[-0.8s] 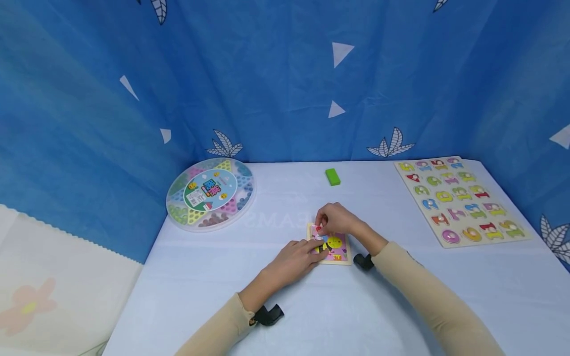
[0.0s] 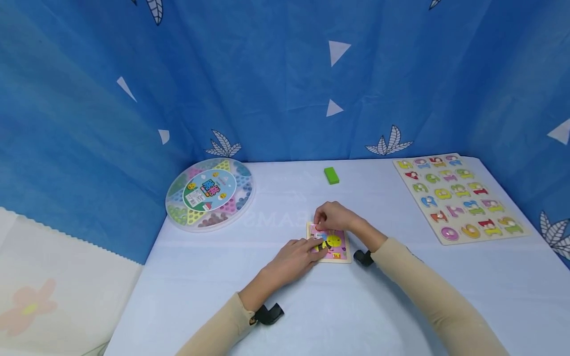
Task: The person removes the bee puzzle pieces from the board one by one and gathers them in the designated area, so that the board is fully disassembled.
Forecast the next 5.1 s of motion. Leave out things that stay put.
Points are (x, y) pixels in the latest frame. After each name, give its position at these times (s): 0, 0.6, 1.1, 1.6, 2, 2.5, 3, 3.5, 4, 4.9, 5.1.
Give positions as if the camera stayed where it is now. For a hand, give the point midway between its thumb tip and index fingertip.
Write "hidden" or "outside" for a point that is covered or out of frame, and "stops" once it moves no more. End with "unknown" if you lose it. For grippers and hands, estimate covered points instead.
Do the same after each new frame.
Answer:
pink corner jigsaw piece with red spot: (316, 229) (316, 230) (315, 230) (318, 228) (341, 224) (366, 225) (367, 226) (363, 225) hidden hidden hidden
right hand: (316, 229) (316, 230) (317, 231) (319, 230) (345, 223) (368, 224) (370, 228) (363, 227) (359, 224) (315, 234) (315, 234)

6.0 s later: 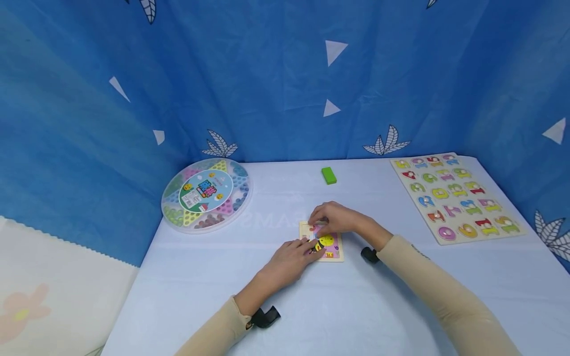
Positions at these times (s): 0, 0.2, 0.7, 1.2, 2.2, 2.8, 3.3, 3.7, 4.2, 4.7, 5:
pink edge jigsaw piece: (318, 228) (319, 228) (318, 229) (319, 230) (316, 229) (318, 229) (319, 228) (333, 225) (364, 225) (380, 225) (378, 226)
right hand: (312, 233) (313, 232) (314, 233) (316, 232) (315, 233) (317, 233) (318, 230) (333, 228) (364, 228) (381, 228) (380, 229)

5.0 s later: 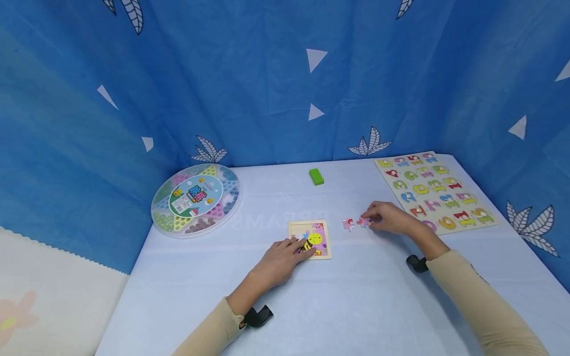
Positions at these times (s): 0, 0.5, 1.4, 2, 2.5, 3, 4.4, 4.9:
right hand: (366, 225) (364, 224) (317, 233) stops

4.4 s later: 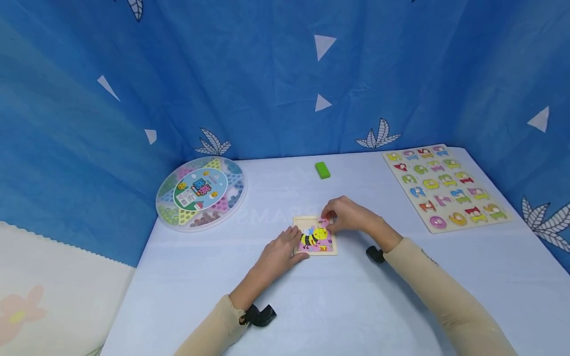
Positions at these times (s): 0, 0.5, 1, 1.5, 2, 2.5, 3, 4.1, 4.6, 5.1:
pink corner jigsaw piece with bee antennae: (324, 223) (326, 223) (350, 218) (385, 217) (390, 219) (390, 219) hidden (391, 219) stops
right hand: (323, 227) (325, 226) (350, 221) (387, 218) (392, 221) (389, 221) (352, 218) (305, 237) stops

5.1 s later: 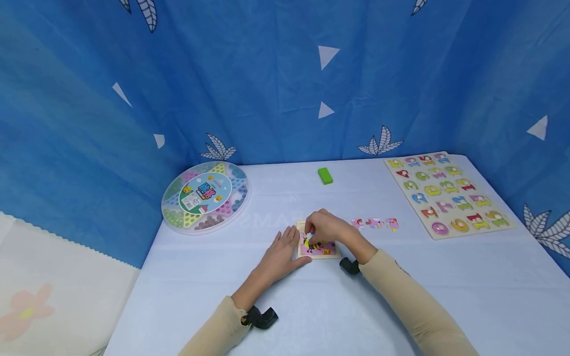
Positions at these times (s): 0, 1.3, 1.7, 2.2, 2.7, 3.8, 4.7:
jigsaw piece with striped bee tail: (308, 238) (311, 237) (323, 235) (348, 240) (361, 241) (364, 239) hidden
right hand: (307, 242) (308, 241) (323, 240) (348, 245) (363, 245) (365, 244) (322, 241)

